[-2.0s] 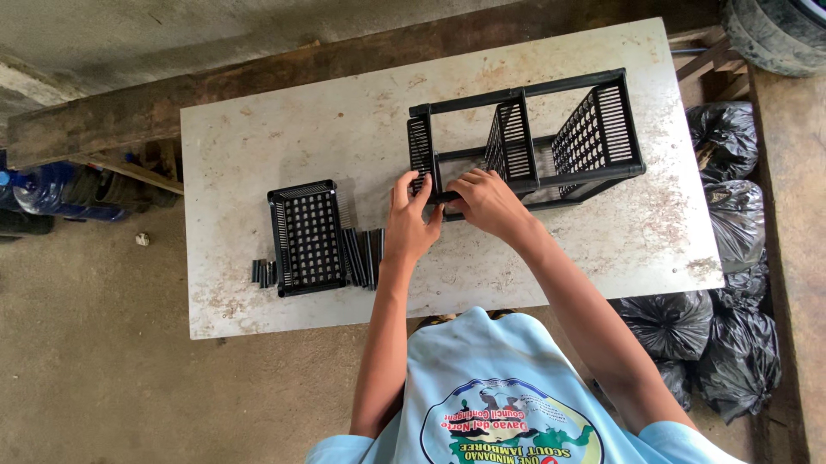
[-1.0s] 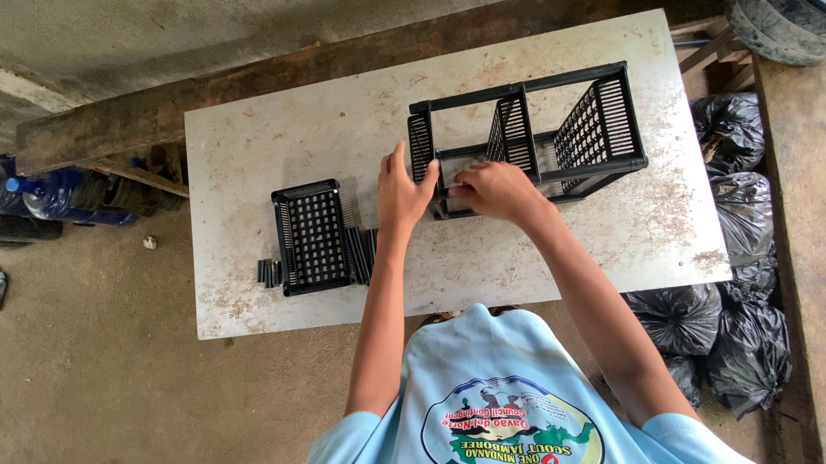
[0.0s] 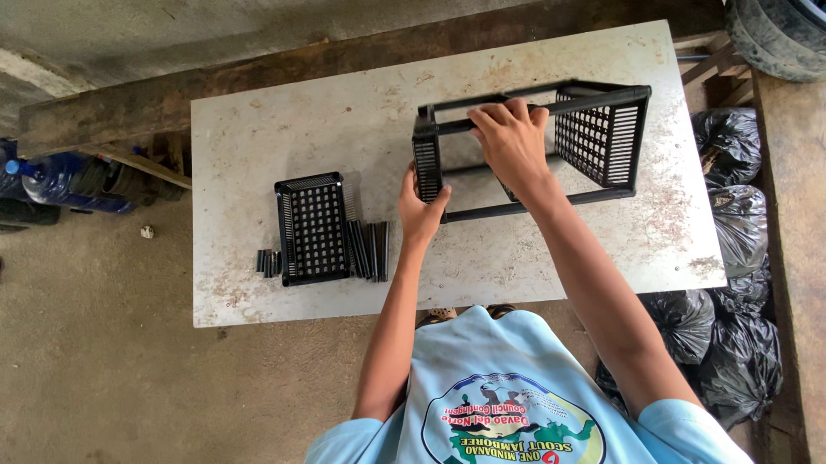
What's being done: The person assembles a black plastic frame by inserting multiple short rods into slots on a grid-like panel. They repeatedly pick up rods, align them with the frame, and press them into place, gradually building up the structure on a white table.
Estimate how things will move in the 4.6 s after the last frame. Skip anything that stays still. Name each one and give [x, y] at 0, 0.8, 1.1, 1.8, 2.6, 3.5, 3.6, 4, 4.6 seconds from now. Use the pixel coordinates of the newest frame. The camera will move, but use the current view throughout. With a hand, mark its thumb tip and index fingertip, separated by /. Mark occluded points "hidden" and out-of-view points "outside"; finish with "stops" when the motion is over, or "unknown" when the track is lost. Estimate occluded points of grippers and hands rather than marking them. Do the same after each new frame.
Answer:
left hand: [447, 186]/[420, 159] [454, 209]/[449, 181] [450, 214]/[451, 190] stops
right hand: [475, 132]/[472, 113] [472, 217]/[467, 199] [466, 211]/[464, 198] [463, 210]/[463, 201] [466, 213]/[470, 204] [471, 214]/[472, 204] stops

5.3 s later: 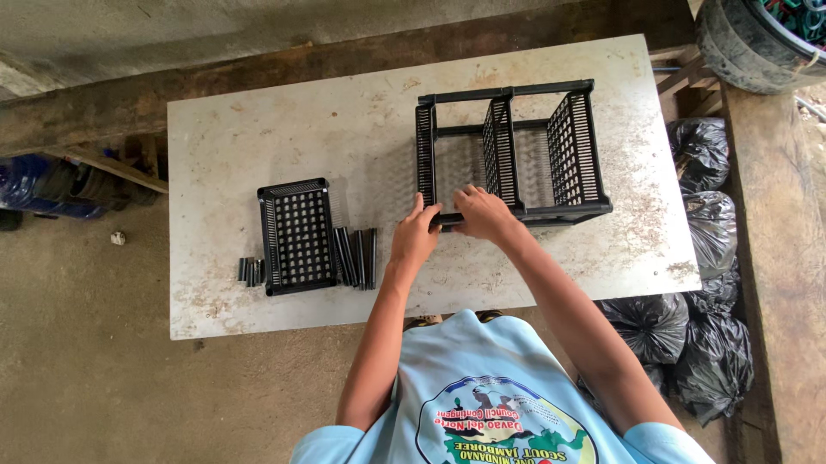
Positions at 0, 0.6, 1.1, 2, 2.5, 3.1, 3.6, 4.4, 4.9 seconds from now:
black plastic three-tier rack frame: [506, 156] [506, 156] [507, 155] [509, 155] [508, 152] [510, 152] [508, 149] [510, 152] [502, 197]
left hand: [438, 225]/[438, 205] [438, 226]/[439, 203] [440, 226]/[440, 203] [438, 226]/[440, 204] [437, 225]/[439, 204] [439, 226]/[440, 203] [439, 225]/[439, 203] [441, 226]/[440, 203] [434, 273]/[432, 254]
right hand: [459, 228]/[461, 205] [458, 227]/[458, 211] [452, 226]/[456, 214] [454, 225]/[456, 211] [455, 224]/[454, 211] [456, 224]/[460, 208] [458, 225]/[462, 211] [459, 228]/[460, 213] [456, 274]/[456, 262]

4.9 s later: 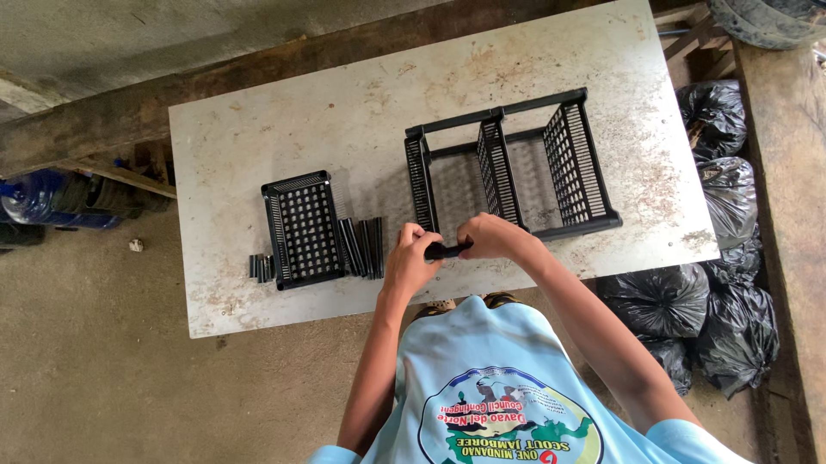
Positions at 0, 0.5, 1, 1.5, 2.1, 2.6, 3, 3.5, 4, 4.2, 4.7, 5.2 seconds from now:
black plastic three-tier rack frame: [506, 177] [507, 175] [509, 181] [512, 189] [509, 147] [512, 147] [515, 145] stops
left hand: [441, 259]/[438, 239] [445, 230]/[436, 224] [435, 164]/[405, 138] [427, 159]/[412, 127] [424, 168]/[410, 146] [436, 180]/[415, 164] [437, 186]/[419, 174] [437, 194]/[419, 183] [439, 200]/[423, 189] stops
right hand: [464, 258]/[463, 246] [456, 229]/[460, 226] [460, 147]/[458, 127] [447, 140]/[442, 127] [445, 156]/[441, 137] [452, 175]/[447, 161] [451, 185]/[444, 169] [450, 199]/[445, 182] [449, 205]/[444, 189] [448, 203]/[445, 186] [450, 207]/[447, 186] [454, 207]/[448, 189]

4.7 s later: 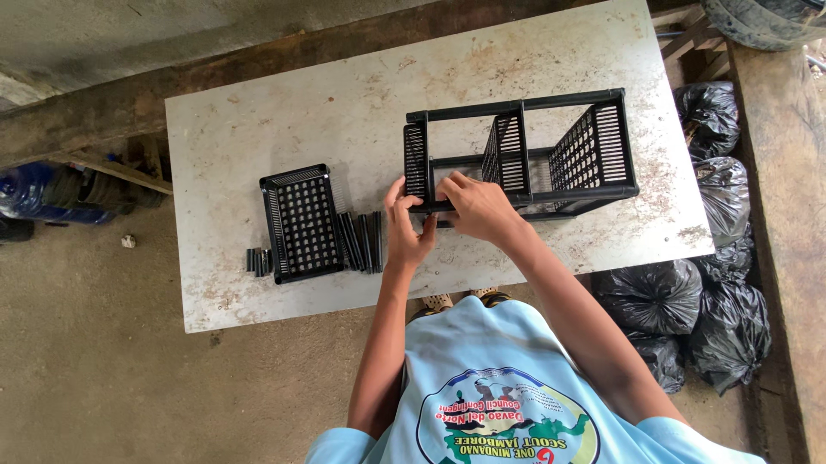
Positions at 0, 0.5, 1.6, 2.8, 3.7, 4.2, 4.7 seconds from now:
left hand: [435, 210]/[419, 199] [435, 211]/[419, 201] [434, 215]/[418, 203] [425, 150]/[418, 127] stops
right hand: [448, 216]/[445, 195] [451, 217]/[445, 199] [447, 219]/[450, 198] [436, 144]/[438, 138] [431, 148]/[426, 130] stops

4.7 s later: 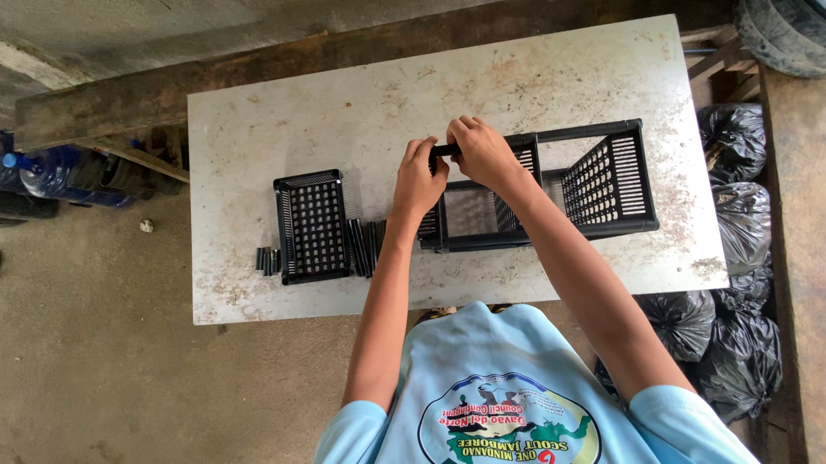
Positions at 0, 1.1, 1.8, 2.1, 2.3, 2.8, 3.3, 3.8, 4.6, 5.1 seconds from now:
black plastic three-tier rack frame: [533, 186] [533, 188] [536, 184] [533, 184] [533, 183] [531, 186] [536, 184] [531, 181] [527, 200] [530, 211]
left hand: [441, 159]/[436, 138] [441, 158]/[437, 137] [443, 157]/[437, 135] [439, 158]/[434, 136] [438, 157]/[431, 136] [404, 182]/[394, 160] [452, 242]/[441, 229] [438, 203]/[412, 181] [447, 202]/[425, 191] [451, 204]/[429, 187]
right hand: [455, 158]/[453, 142] [466, 256]/[462, 234] [457, 147]/[450, 131] [458, 153]/[455, 140] [456, 158]/[453, 141] [505, 208]/[526, 176] [523, 236]/[528, 210] [513, 122]/[509, 107] [510, 143]/[512, 131] [514, 154]/[518, 138]

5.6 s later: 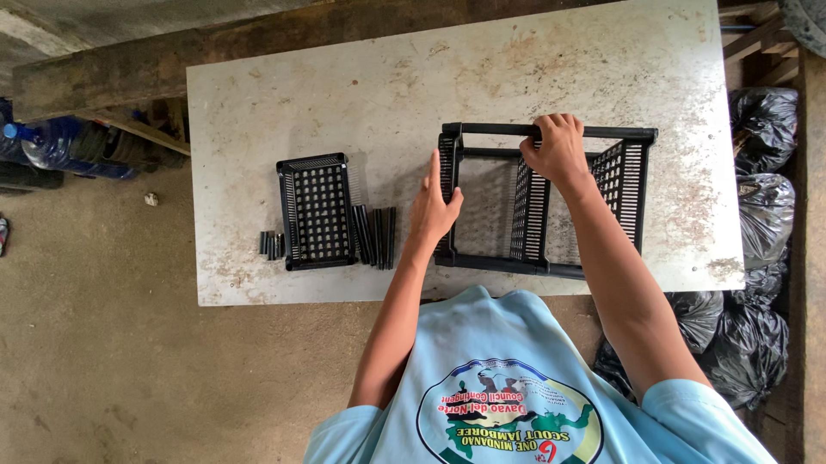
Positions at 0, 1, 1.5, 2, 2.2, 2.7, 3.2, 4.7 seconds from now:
black plastic three-tier rack frame: [539, 200] [530, 184] [532, 169] [531, 168] [531, 167] [531, 170] [534, 171] [531, 197]
left hand: [455, 193]/[432, 156] [451, 210]/[436, 179] [455, 197]/[439, 165] [456, 197]/[440, 164] [457, 201]/[440, 166] [449, 203]/[438, 165] [448, 202]/[440, 164] [447, 189]/[432, 158]
right hand: [528, 140]/[537, 124] [462, 254]/[460, 242] [466, 240]/[465, 228] [464, 243]/[464, 227] [465, 241]/[464, 227] [464, 244]/[464, 229] [465, 246]/[464, 230] [498, 139]/[494, 124]

